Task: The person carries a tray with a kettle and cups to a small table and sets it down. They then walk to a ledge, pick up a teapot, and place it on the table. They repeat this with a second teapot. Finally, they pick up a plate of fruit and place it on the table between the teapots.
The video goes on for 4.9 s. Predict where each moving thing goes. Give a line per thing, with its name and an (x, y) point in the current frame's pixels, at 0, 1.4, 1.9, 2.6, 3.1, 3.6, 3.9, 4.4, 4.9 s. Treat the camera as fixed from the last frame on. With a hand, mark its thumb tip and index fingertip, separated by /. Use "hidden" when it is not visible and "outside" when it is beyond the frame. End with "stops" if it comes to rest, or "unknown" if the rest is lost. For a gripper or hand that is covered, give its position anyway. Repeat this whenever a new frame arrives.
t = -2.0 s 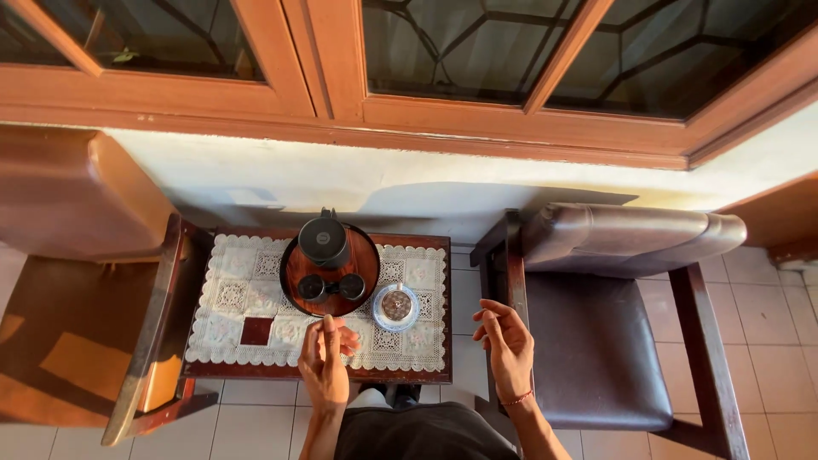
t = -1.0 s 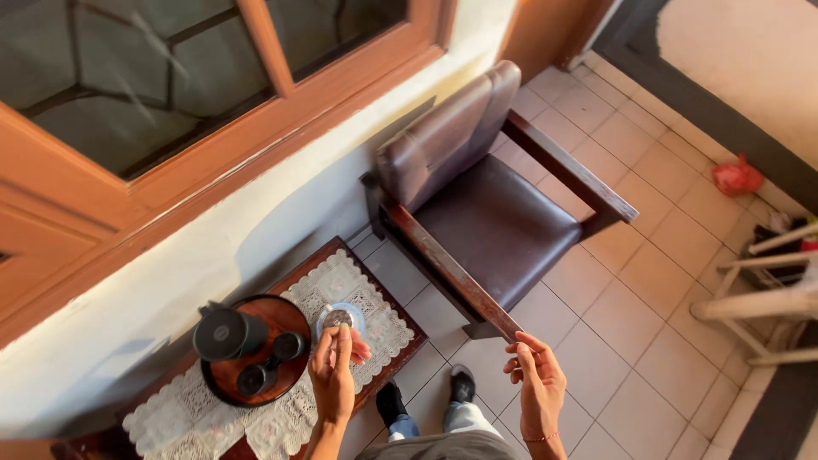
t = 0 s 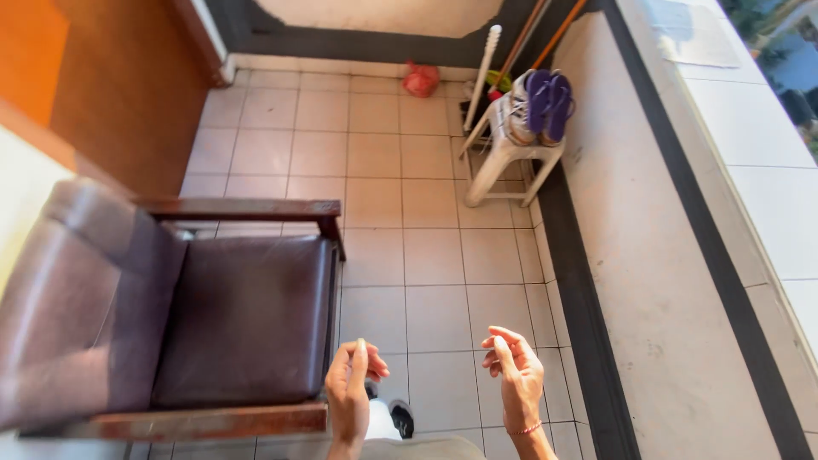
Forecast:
left hand: (359, 346)/(376, 356) (427, 13)/(435, 25) outside outside outside outside outside outside outside
right hand: (498, 340)/(489, 331) (513, 74)/(509, 74) outside outside outside outside outside outside outside

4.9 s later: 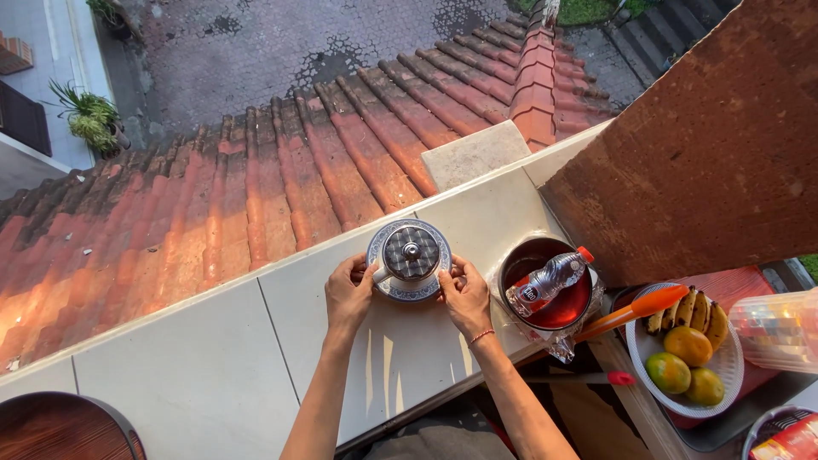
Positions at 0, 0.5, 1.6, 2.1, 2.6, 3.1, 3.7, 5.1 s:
lidded cup on blue-patterned saucer: (409, 257) (405, 285) outside outside outside outside outside hidden
left hand: (374, 265)/(368, 255) (368, 292)/(364, 285) outside outside outside outside outside unknown
right hand: (440, 271)/(446, 256) (440, 297)/(445, 279) outside outside outside outside outside unknown

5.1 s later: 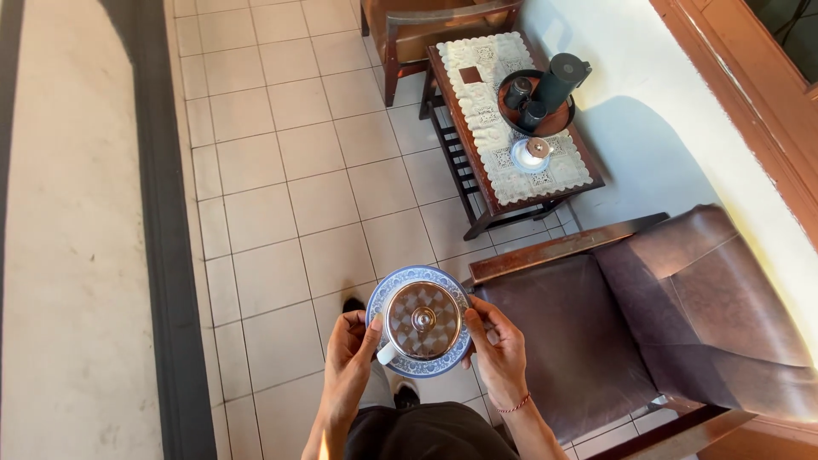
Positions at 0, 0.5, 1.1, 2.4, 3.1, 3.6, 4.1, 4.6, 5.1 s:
lidded cup on blue-patterned saucer: (421, 321) (372, 143) (384, 23) outside outside (496, 40) (493, 59) (498, 58) (500, 58)
left hand: (375, 319)/(377, 319) (337, 142)/(339, 150) (356, 22)/(357, 29) outside outside (483, 37)/(481, 40) (482, 55)/(484, 53) (490, 53)/(491, 52) (492, 52)/(490, 56)
right hand: (467, 314)/(460, 301) (416, 157)/(414, 153) (418, 46)/(418, 48) outside (513, 8)/(514, 12) (497, 60)/(497, 63) (493, 80)/(496, 84) stops

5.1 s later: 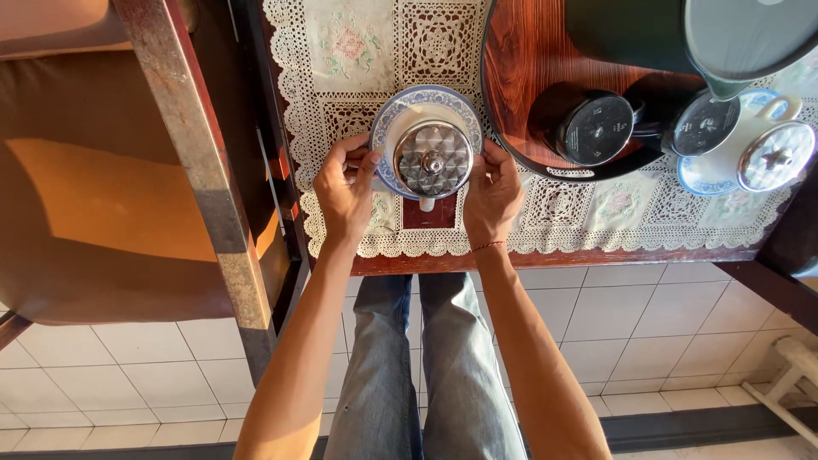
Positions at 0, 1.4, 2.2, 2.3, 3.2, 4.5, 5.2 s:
lidded cup on blue-patterned saucer: (428, 148) (429, 146) (435, 175) (435, 175) (435, 175) hidden hidden
left hand: (379, 151)/(370, 139) (376, 154)/(365, 137) outside/(309, 392) outside outside outside outside
right hand: (475, 157)/(479, 144) (479, 155)/(482, 138) (554, 349)/(537, 318) (575, 402)/(552, 358) outside outside outside

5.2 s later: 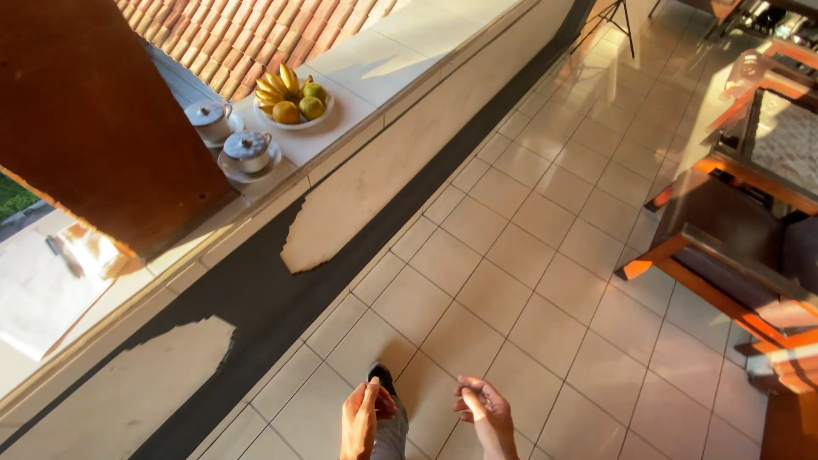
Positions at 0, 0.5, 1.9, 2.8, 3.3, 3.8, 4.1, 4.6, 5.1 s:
lidded cup on plain white saucer: (249, 155) (249, 155) (249, 155) (252, 155) (257, 152) (274, 130) (306, 106) (397, 70) (482, 66)
left hand: (374, 379)/(386, 398) (348, 230)/(364, 249) (256, 168)/(254, 179) (245, 166)/(247, 176) (251, 163)/(248, 173) (260, 145)/(259, 150) (286, 112)/(285, 119) (378, 66)/(374, 74) (465, 55)/(463, 62)
right hand: (468, 390)/(462, 380) (428, 252)/(423, 249) (281, 114)/(273, 115) (251, 135)/(251, 139) (261, 132)/(257, 134) (281, 110)/(279, 114) (320, 93)/(317, 95) (414, 62)/(414, 67) (503, 65)/(504, 69)

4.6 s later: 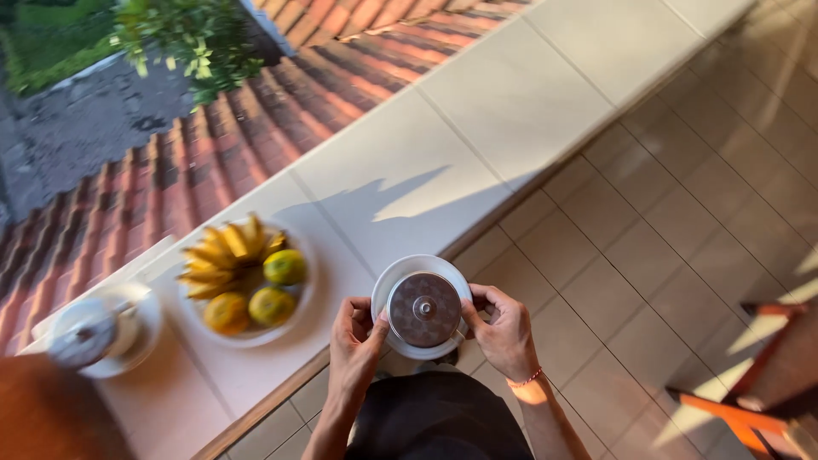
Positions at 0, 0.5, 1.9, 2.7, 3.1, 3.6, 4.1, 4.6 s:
lidded cup on plain white saucer: (423, 308) (590, 293) outside outside outside outside outside outside
left hand: (387, 310)/(380, 309) (563, 269)/(555, 270) outside outside outside outside outside outside
right hand: (460, 299)/(460, 290) (629, 307)/(627, 303) outside outside outside outside outside outside

